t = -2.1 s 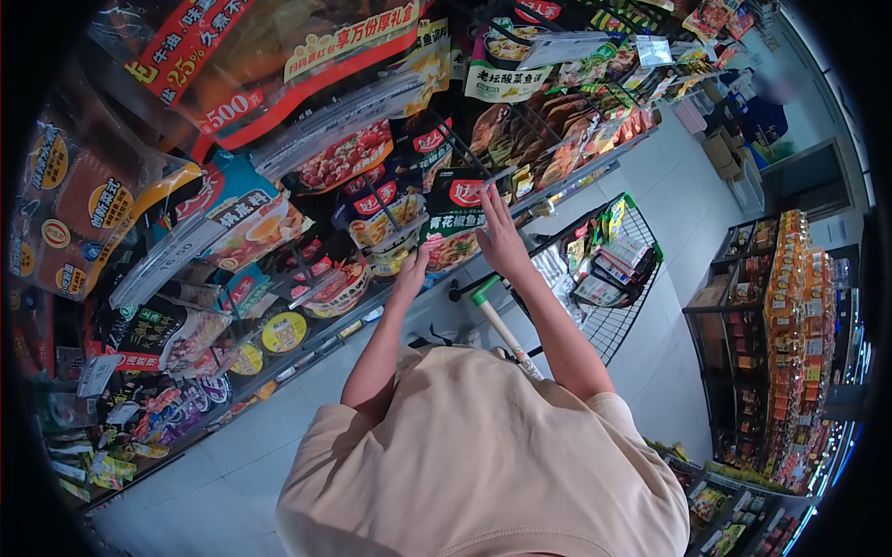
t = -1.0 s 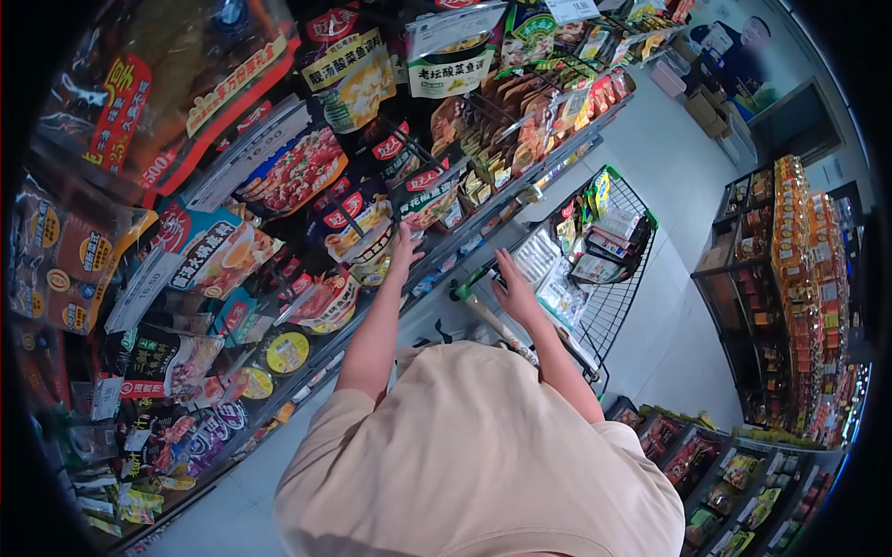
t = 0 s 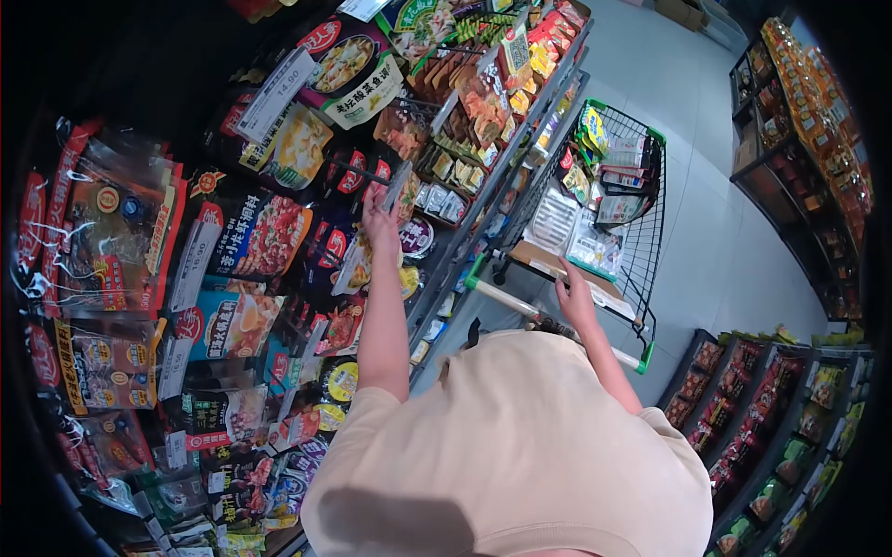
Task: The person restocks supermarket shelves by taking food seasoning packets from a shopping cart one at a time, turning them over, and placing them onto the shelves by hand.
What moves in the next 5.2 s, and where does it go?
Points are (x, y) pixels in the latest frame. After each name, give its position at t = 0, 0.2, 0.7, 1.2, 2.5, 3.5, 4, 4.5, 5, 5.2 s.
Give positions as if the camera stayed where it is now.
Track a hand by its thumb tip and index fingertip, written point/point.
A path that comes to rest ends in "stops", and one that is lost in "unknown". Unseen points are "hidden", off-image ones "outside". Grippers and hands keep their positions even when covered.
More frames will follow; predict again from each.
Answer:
left hand: (382, 196)/(374, 182) (360, 191)/(369, 181) (346, 202)/(368, 189) (363, 209)/(378, 205) (399, 222)/(384, 217) (380, 219)/(351, 215) (396, 217)/(352, 211) (395, 214)/(362, 199) (437, 214)/(414, 201) (518, 236)/(515, 223)
right hand: (559, 282)/(563, 258) (563, 282)/(566, 260) (565, 282)/(566, 262) (563, 284)/(562, 270) (558, 291)/(557, 276) (560, 292)/(559, 278) (566, 292)/(566, 278) (590, 289)/(592, 280) (605, 265)/(603, 269) (619, 242)/(615, 249)

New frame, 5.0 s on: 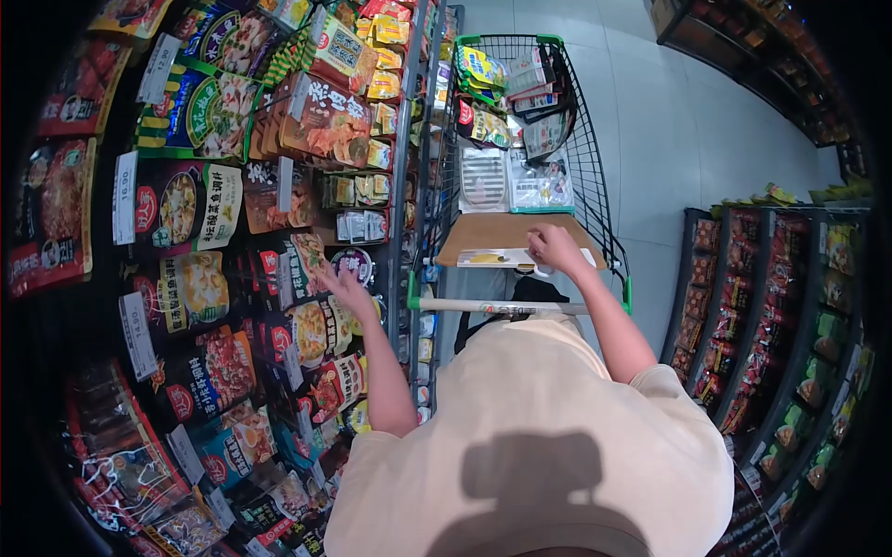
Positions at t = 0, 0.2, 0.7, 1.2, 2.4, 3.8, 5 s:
dark green fish seasoning packet: (544, 135) (544, 135) (546, 136) (540, 142) (397, 230) (348, 292) (326, 287)
left hand: (341, 269)/(318, 266) (426, 249)/(419, 234) (434, 243)/(434, 239) (436, 244)/(433, 239) (378, 290)/(391, 276) (336, 347)/(350, 338) (331, 345)/(329, 336)
right hand: (530, 235)/(531, 237) (542, 194)/(542, 201) (559, 134)/(566, 146) (541, 128)/(545, 146) (374, 234)/(372, 234) (339, 281)/(345, 267) (315, 274)/(315, 253)

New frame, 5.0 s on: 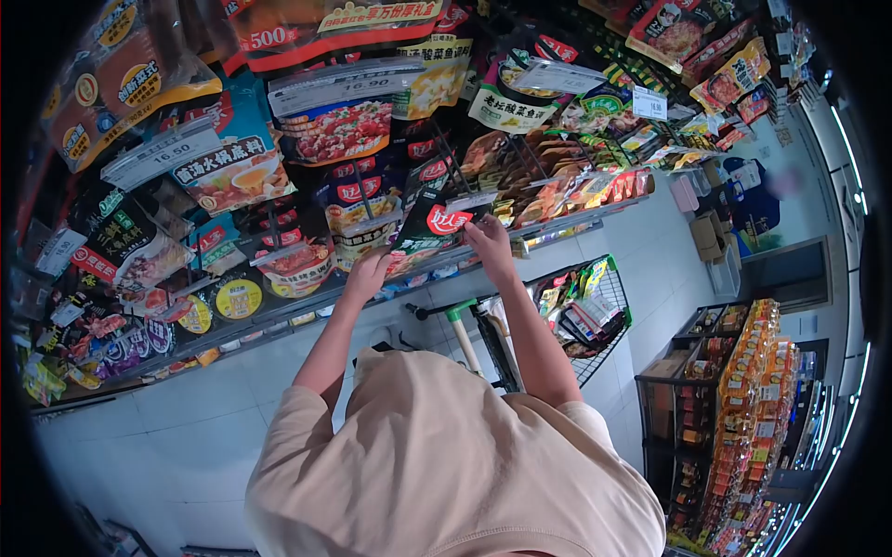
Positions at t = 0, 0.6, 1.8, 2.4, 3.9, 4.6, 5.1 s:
dark green fish seasoning packet: (433, 228) (434, 225) (436, 205) stops
black wire shopping cart with green trim: (553, 323) (553, 323) (553, 323) (553, 323) (554, 344) (553, 337) (558, 335)
left hand: (389, 255)/(390, 248) (397, 243)/(400, 247) (403, 219)/(404, 223) (403, 210)/(406, 216) (482, 312)/(487, 307) (487, 305)/(491, 302) (493, 305)/(497, 303)
right hand: (470, 224)/(477, 216) (479, 205)/(482, 205) (483, 252)/(494, 239) (526, 344)/(532, 340) (552, 413)/(547, 412) (552, 411)/(548, 408) (556, 408)/(552, 405)

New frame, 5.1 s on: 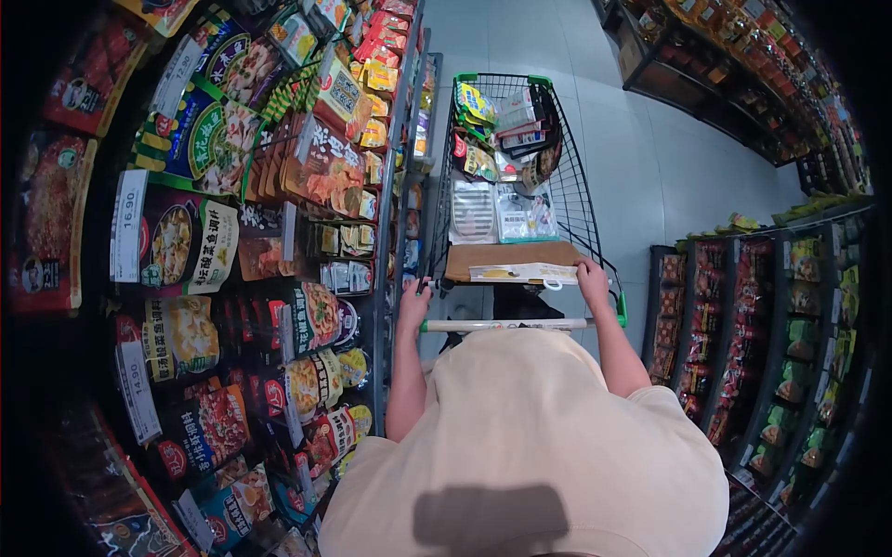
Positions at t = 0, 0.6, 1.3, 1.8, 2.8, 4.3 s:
purple and cream pickled fish seasoning packet: (539, 164) (542, 147) (541, 155) (512, 164) (378, 292) (380, 325)
black wire shopping cart with green trim: (511, 198) (515, 163) (511, 154) stops
left hand: (428, 288)/(430, 279) (438, 266)/(437, 258) (445, 252)/(441, 245) (473, 221)/(450, 193) (343, 335)/(338, 312) (336, 321)/(340, 290)
right hand: (582, 264)/(578, 263) (550, 154)/(560, 164) (550, 138)/(549, 149) (526, 146)/(535, 165) (399, 257)/(391, 256) (416, 297)/(406, 307)

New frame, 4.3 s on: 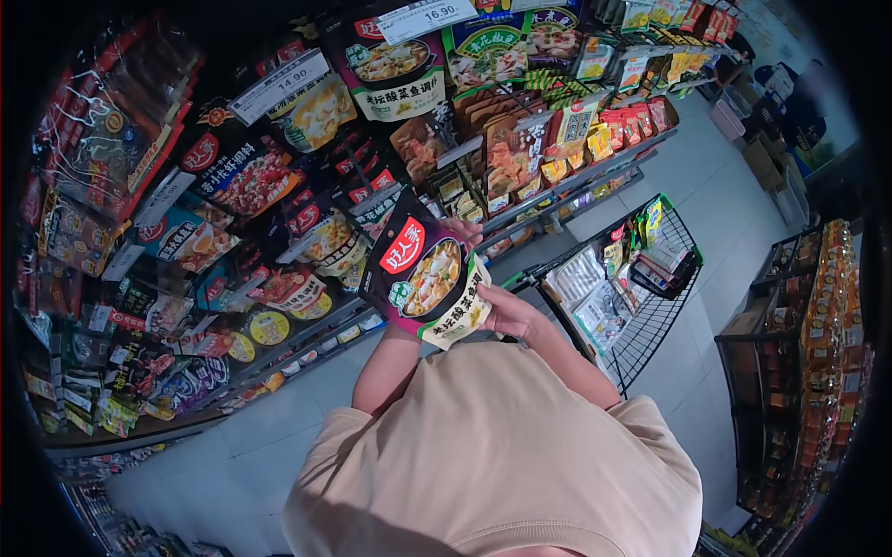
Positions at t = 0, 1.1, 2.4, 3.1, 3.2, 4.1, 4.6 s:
purple and cream pickled fish seasoning packet: (426, 273) (424, 248) (445, 148) (423, 107) (422, 104) (415, 107) (407, 111)
left hand: (432, 234)/(458, 223) (371, 246)/(388, 234) (380, 97)/(401, 95) (363, 51)/(381, 48) (355, 48)/(381, 45) (351, 55)/(372, 50) (343, 61)/(367, 57)
right hand: (479, 286)/(461, 284) (478, 284)/(464, 278) (500, 202)/(480, 193) (481, 162)/(462, 154) (478, 161)/(461, 154) (468, 164)/(451, 159) (463, 166)/(447, 161)

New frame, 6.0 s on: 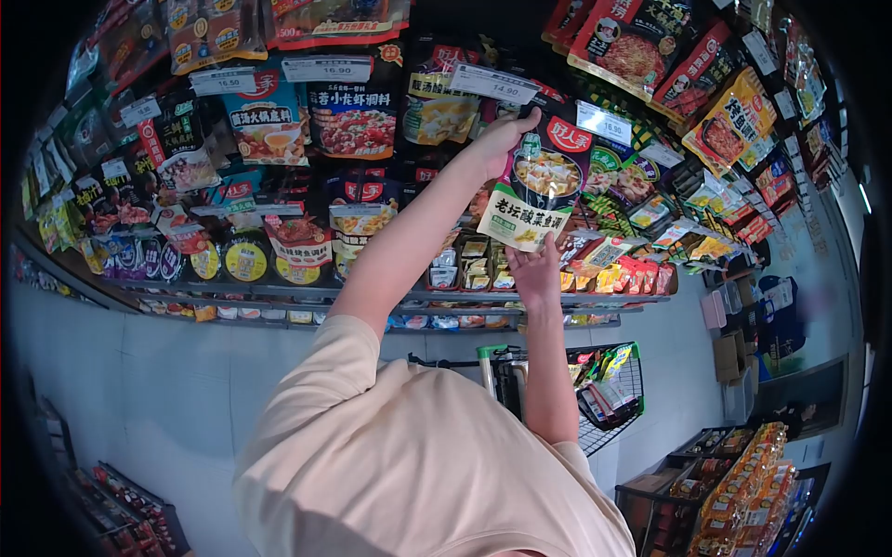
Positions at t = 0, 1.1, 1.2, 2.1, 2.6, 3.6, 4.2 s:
purple and cream pickled fish seasoning packet: (542, 178) (538, 178) (540, 177) (530, 162) (544, 171) (539, 172) (545, 154)
right hand: (553, 235)/(532, 227) (547, 236)/(527, 229) (548, 235)/(527, 228) (549, 148)/(583, 124) (553, 145)/(582, 124) (554, 147)/(578, 125) (540, 181)/(562, 150)

